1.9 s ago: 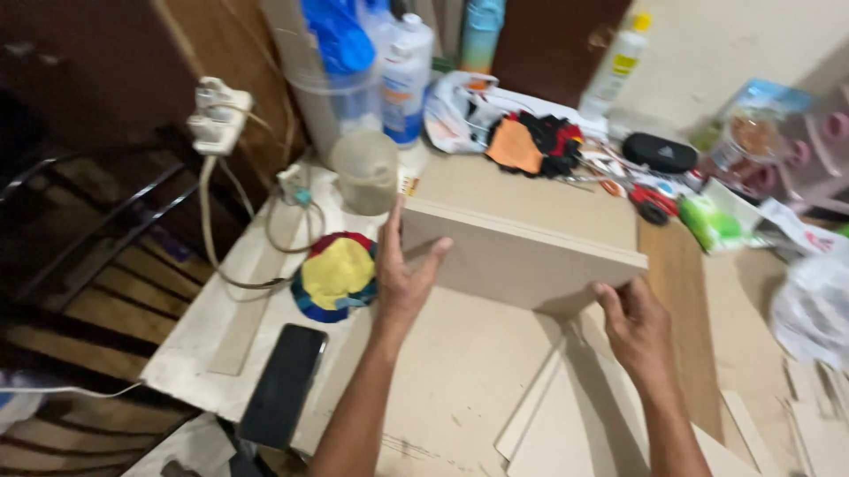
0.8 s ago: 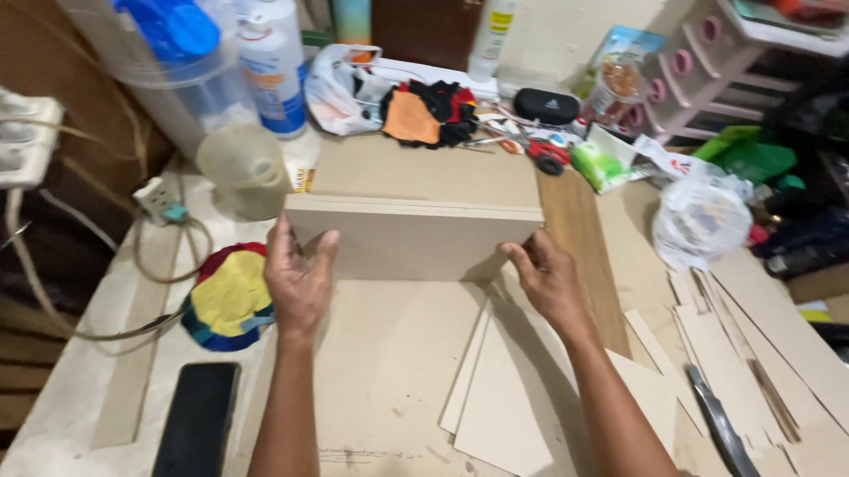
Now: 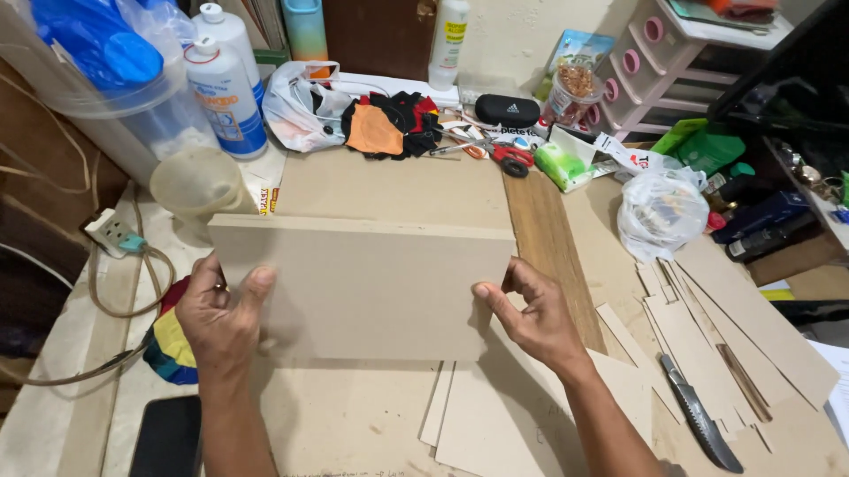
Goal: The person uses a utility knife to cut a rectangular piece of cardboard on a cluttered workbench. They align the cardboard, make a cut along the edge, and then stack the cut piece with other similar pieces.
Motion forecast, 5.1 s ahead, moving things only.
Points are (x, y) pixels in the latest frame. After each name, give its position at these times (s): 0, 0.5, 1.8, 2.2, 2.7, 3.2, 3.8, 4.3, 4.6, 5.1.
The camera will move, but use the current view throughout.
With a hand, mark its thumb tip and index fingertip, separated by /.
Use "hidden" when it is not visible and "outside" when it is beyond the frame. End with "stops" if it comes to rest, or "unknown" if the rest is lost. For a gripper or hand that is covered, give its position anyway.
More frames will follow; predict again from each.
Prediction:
thick stack of plain cardboard sheets: (367, 289) (390, 302) (519, 347) (521, 329) (405, 252) (411, 246) (391, 246) (385, 247) (382, 246) (374, 259)
left hand: (269, 270)/(239, 247) (294, 274)/(246, 229) (420, 320)/(386, 262) (418, 333)/(386, 275) (318, 259)/(275, 229) (323, 251)/(281, 225) (307, 249)/(268, 224) (308, 251)/(265, 221) (306, 250)/(261, 221) (292, 264)/(245, 231)
right hand: (487, 289)/(489, 276) (504, 308)/(505, 299) (613, 371)/(620, 367) (607, 346)/(608, 345) (496, 256)/(503, 229) (492, 244)/(504, 242) (479, 248)/(491, 243) (475, 246)/(488, 240) (477, 248)/(488, 243) (480, 260)/(494, 257)

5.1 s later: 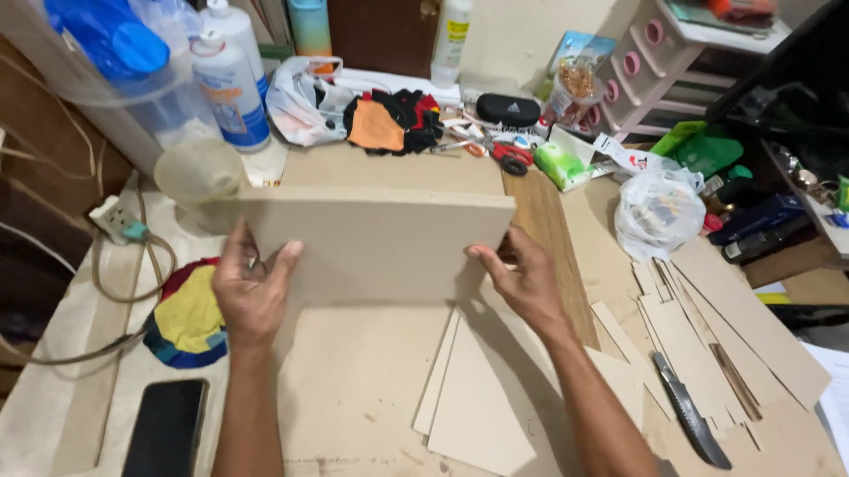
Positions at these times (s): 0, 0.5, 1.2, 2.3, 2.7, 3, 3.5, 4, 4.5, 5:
thick stack of plain cardboard sheets: (374, 246) (411, 285) (485, 325) (509, 368) (486, 370) (423, 313) (372, 212) (364, 195) stops
thin cardboard stack marked SAMPLE E-4: (491, 395) (491, 395) (491, 395) (491, 395) (491, 395) (491, 395) (491, 395) (491, 395) (579, 444) (498, 367)
left hand: (293, 250)/(248, 216) (318, 269)/(273, 218) (391, 292)/(358, 248) (414, 346)/(375, 297) (392, 346)/(350, 297) (353, 275)/(321, 242) (317, 188)/(296, 177) (335, 184)/(315, 166) (444, 363)/(417, 322) (400, 376)/(369, 326)
right hand: (478, 250)/(492, 247) (511, 301)/(528, 299) (578, 356)/(594, 367) (616, 396)/(622, 387) (603, 396)/(601, 388) (511, 302)/(521, 306) (483, 229)/(491, 223) (707, 453)/(696, 436) (641, 422)/(663, 403) (606, 364)/(608, 354)

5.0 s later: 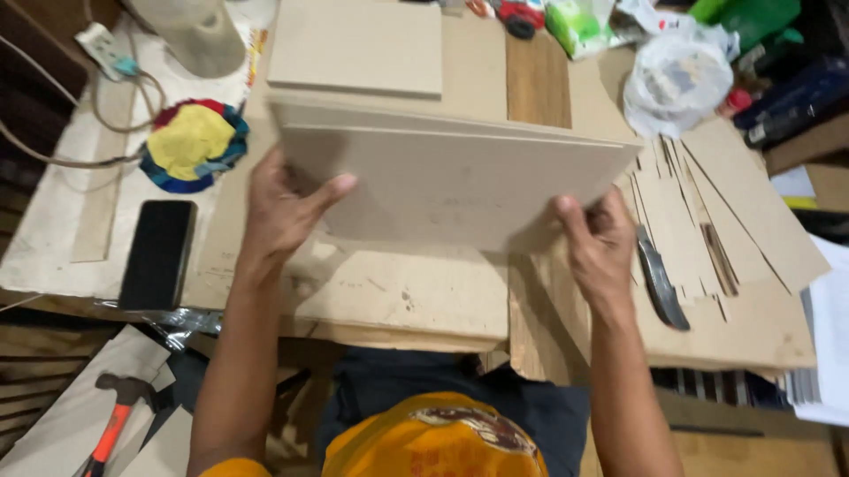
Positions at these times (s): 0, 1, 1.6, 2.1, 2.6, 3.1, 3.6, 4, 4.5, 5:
thin cardboard stack marked SAMPLE E-4: (451, 186) (392, 184) (394, 183) (382, 184) (385, 186) (383, 184) (388, 183) (410, 186) (406, 195) (386, 176)
left hand: (354, 183)/(328, 136) (319, 194)/(281, 151) (318, 197)/(282, 172) (294, 197)/(277, 159) (306, 210)/(293, 192) (311, 204)/(280, 168) (310, 202)/(297, 166) (347, 193)/(350, 168) (362, 192)/(365, 168) (304, 193)/(286, 153)
right hand: (567, 202)/(571, 194) (491, 213)/(504, 194) (505, 190)/(516, 168) (488, 201)/(496, 204) (498, 196)/(514, 207) (498, 201)/(505, 207) (504, 206)/(512, 210) (554, 196)/(551, 178) (555, 200)/(552, 179) (494, 199)/(511, 215)

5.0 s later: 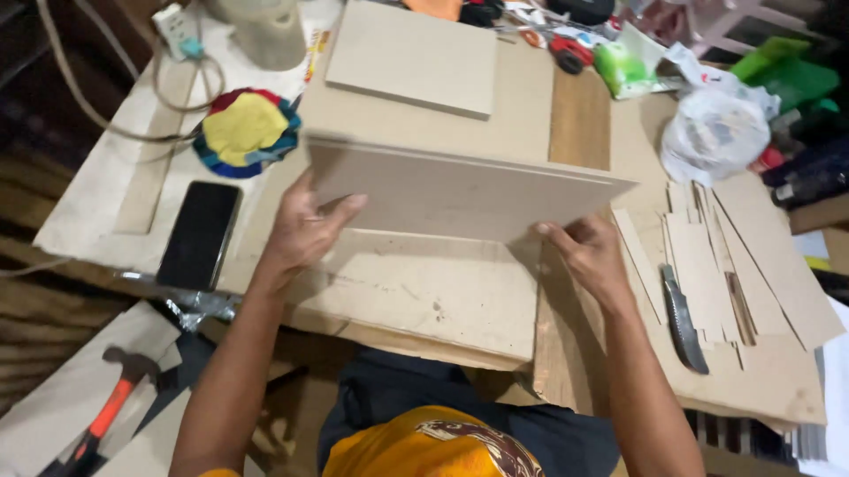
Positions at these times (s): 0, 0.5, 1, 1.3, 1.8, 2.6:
thin cardboard stack marked SAMPLE E-4: (458, 195) (434, 200) (464, 190) (481, 213) (494, 217) (529, 266)
left hand: (364, 199)/(352, 158) (344, 220)/(334, 193) (382, 194)/(357, 142) (399, 201)/(372, 146) (416, 203)/(383, 148) (534, 189)/(538, 162)
right hand: (540, 227)/(555, 245) (531, 235)/(532, 229) (547, 227)/(553, 216) (568, 241)/(569, 231) (589, 264)/(586, 244) (511, 389)/(496, 362)

